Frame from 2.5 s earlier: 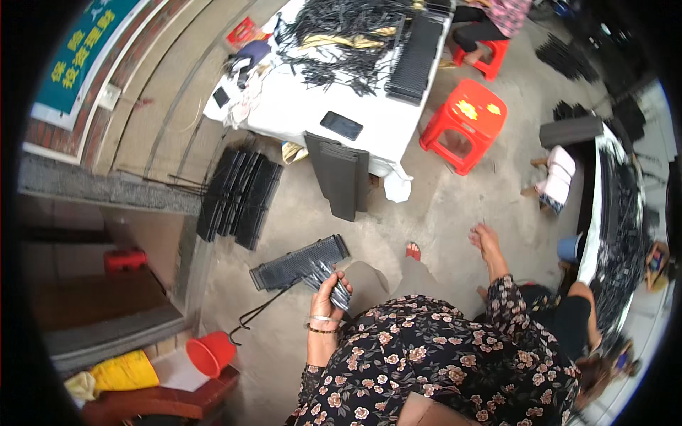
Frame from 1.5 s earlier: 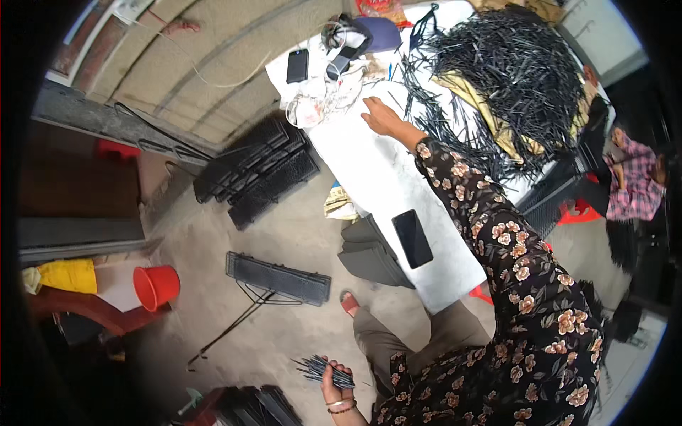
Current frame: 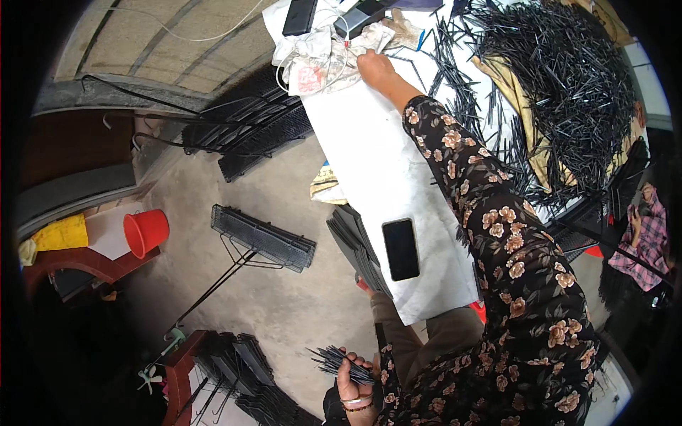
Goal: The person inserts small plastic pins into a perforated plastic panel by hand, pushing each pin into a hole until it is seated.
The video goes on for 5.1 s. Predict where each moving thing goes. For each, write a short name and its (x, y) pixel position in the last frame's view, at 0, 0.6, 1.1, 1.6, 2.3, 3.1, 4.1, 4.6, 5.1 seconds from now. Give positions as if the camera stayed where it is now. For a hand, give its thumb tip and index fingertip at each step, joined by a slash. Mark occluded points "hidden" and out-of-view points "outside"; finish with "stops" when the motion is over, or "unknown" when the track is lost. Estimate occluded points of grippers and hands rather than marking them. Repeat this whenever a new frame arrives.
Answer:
bundle of black plastic pins: (343, 365) (344, 370) (342, 375) (356, 383) (435, 383) (489, 344) (516, 349) (524, 347) (520, 358)
left hand: (344, 360)/(342, 349) (346, 366)/(342, 354) (342, 372)/(338, 358) (357, 381)/(357, 366) (439, 382)/(443, 368) (496, 341)/(498, 326) (528, 354)/(531, 345) (538, 351)/(539, 338) (533, 355)/(533, 345)
right hand: (366, 66)/(365, 64) (369, 59)/(369, 59) (371, 107)/(373, 82) (495, 281)/(469, 274) (460, 312)/(459, 307) (510, 329)/(508, 325) (526, 349)/(523, 342) (526, 336)/(521, 329) (544, 336)/(532, 332)

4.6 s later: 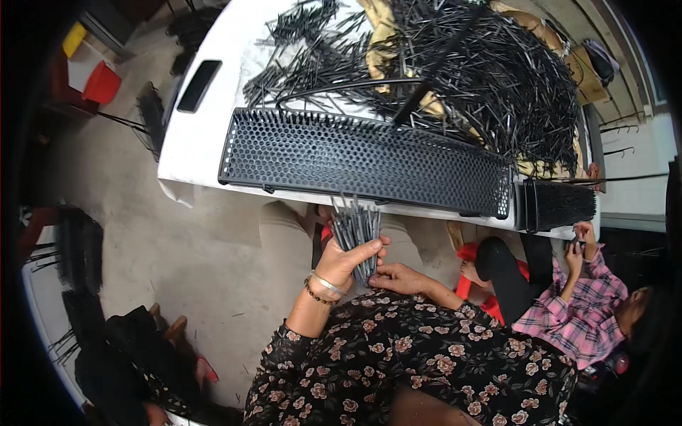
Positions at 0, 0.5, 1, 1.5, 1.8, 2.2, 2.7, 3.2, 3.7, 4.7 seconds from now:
bundle of black plastic pins: (357, 234) (345, 223) (363, 210) (349, 205) (346, 200) (348, 190) (344, 193) (345, 194) (342, 186) (346, 192)
black plastic pin: hidden hidden (386, 212) (382, 192) (393, 117) (376, 97) (370, 104) (372, 106) hidden hidden
left hand: (379, 245)/(381, 232) (368, 229)/(367, 220) (382, 216)/(386, 208) (369, 210)/(375, 203) (364, 204)/(370, 200) (366, 195)/(370, 194) (361, 200)/(368, 199) (365, 205)/(369, 201) (362, 195)/(366, 187) (364, 202)/(369, 201)
right hand: (374, 284)/(368, 279) (383, 206)/(367, 204) (390, 200)/(386, 204) (390, 175)/(385, 169) (403, 115)/(404, 104) (383, 95)/(386, 86) (376, 107)/(378, 94) (376, 108)/(378, 98) (366, 169)/(362, 164) (379, 112)/(384, 102)

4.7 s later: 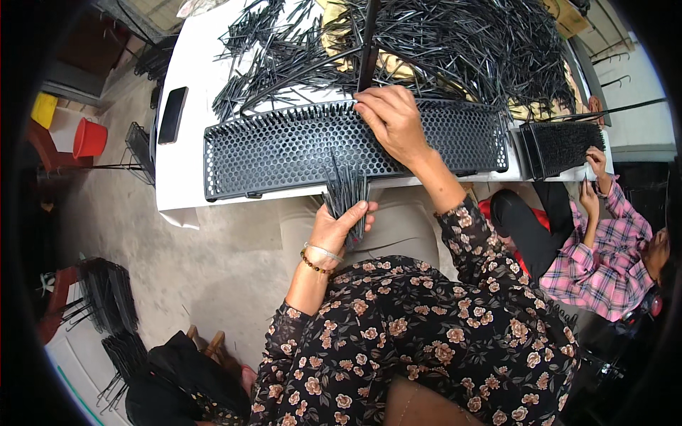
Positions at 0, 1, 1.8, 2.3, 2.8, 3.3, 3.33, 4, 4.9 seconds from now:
black plastic pin: hidden hidden hidden hidden hidden (377, 192) (378, 186) (372, 183) (390, 93)
left hand: (365, 202)/(370, 198) (372, 204)/(375, 196) (369, 198)/(370, 190) (368, 199)/(370, 197) (365, 196)/(369, 192) (368, 194)/(371, 187) (366, 193)/(368, 186) (367, 194)/(367, 184) (364, 195)/(368, 194)
right hand: (358, 111)/(360, 99) (374, 106)/(376, 99) (369, 162)/(367, 163) (382, 90)/(385, 75) (374, 125)/(375, 116) (376, 162)/(373, 163) (380, 158)/(376, 158) (372, 177)/(370, 174) (395, 94)/(398, 79)

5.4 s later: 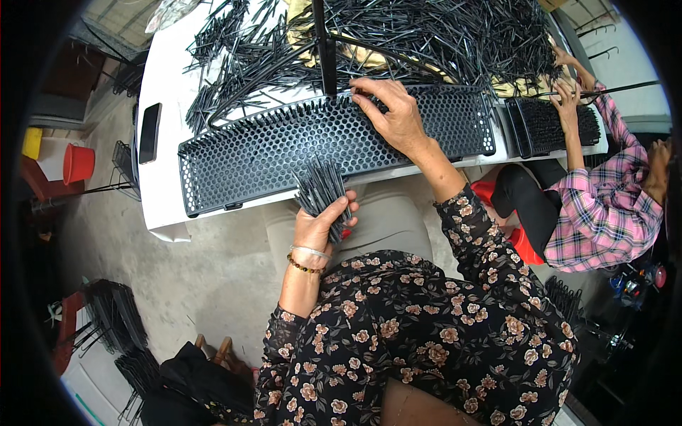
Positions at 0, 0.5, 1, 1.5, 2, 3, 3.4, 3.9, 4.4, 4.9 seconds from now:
bundle of black plastic pins: (322, 194) (325, 193) (326, 191) (345, 189) (347, 181) (248, 218) (217, 227) (238, 224) (242, 223) (244, 223)
black plastic pin: hidden hidden hidden hidden hidden (253, 169) (212, 173) (179, 144) (179, 153) (182, 150)
left hand: (345, 200)/(346, 192) (346, 198)/(349, 192) (351, 195)/(353, 183) (362, 194)/(366, 190) (368, 189)/(370, 186) (264, 211)/(270, 204) (227, 216)/(232, 208) (250, 219)/(254, 211) (254, 218)/(259, 210) (257, 217)/(261, 210)
right hand: (358, 99)/(357, 85) (358, 103)/(358, 91) (348, 168)/(347, 159) (397, 87)/(398, 72) (365, 99)/(366, 89) (248, 154)/(246, 149) (202, 154)/(205, 153) (181, 138)/(180, 131) (184, 149)/(181, 141) (189, 151)/(183, 142)

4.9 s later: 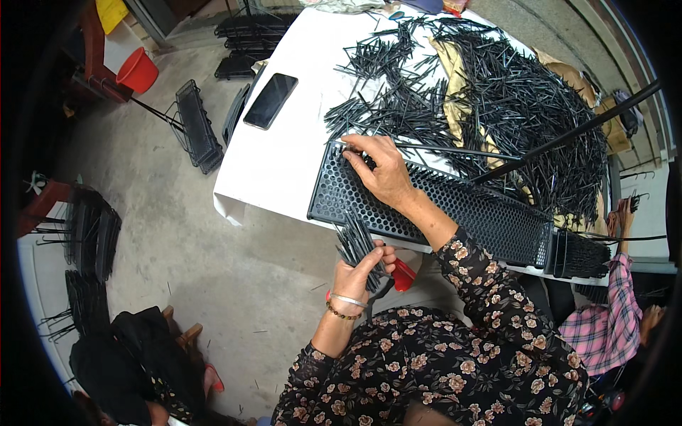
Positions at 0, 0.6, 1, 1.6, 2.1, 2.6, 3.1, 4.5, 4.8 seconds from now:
bundle of black plastic pins: (359, 247) (367, 246) (362, 240) (365, 235) (360, 242) (366, 238) (370, 239) (333, 253) (333, 252)
black plastic pin: hidden hidden hidden (396, 200) (375, 177) hidden hidden hidden hidden
black plastic pin: hidden hidden hidden hidden hidden hidden (393, 238) (365, 152) (366, 151)
left hand: (379, 248)/(380, 243) (386, 248)/(388, 241) (383, 246)/(385, 241) (384, 239)/(386, 234) (377, 243)/(379, 238) (385, 240)/(388, 235) (389, 246)/(391, 238) (351, 246)/(352, 241) (349, 248)/(350, 243)
right hand: (350, 155)/(349, 143) (345, 155)/(343, 143) (370, 169)/(370, 157) (394, 181)/(391, 177) (377, 162)/(374, 148) (404, 203)/(400, 192) (397, 220)/(394, 208) (368, 150)/(370, 138) (370, 152)/(373, 141)

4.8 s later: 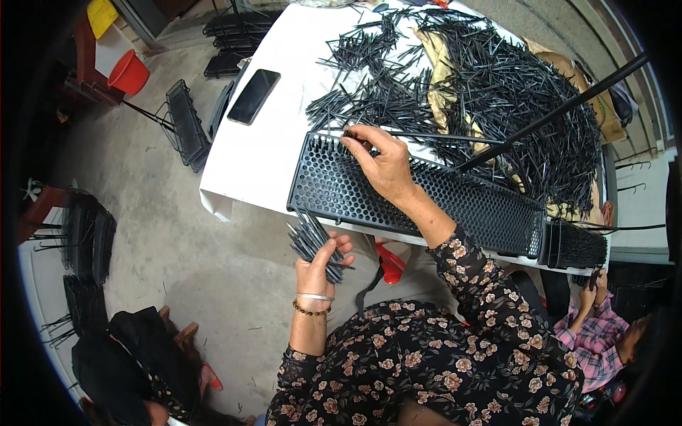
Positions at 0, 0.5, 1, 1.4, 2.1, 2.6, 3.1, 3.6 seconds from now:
bundle of black plastic pins: (315, 244) (266, 225) (267, 215) (268, 229) (339, 265) (358, 277) (383, 235) (368, 216)
black perforated panel with hanger rod: (422, 200) (422, 200) (421, 199) (420, 203) (419, 216) stops
left hand: (331, 240)/(333, 234) (278, 216)/(278, 211) (281, 208)/(283, 205) (281, 223)/(281, 219) (358, 266)/(360, 255) (376, 278)/(376, 268) (416, 242)/(421, 237) (386, 227)/(395, 225)
right hand: (348, 141)/(350, 130) (344, 152)/(345, 135) (341, 157)/(338, 145) (384, 172)/(381, 160) (373, 234)/(365, 221) (393, 261)/(385, 258) (380, 265)/(382, 256) (371, 278)/(372, 271)

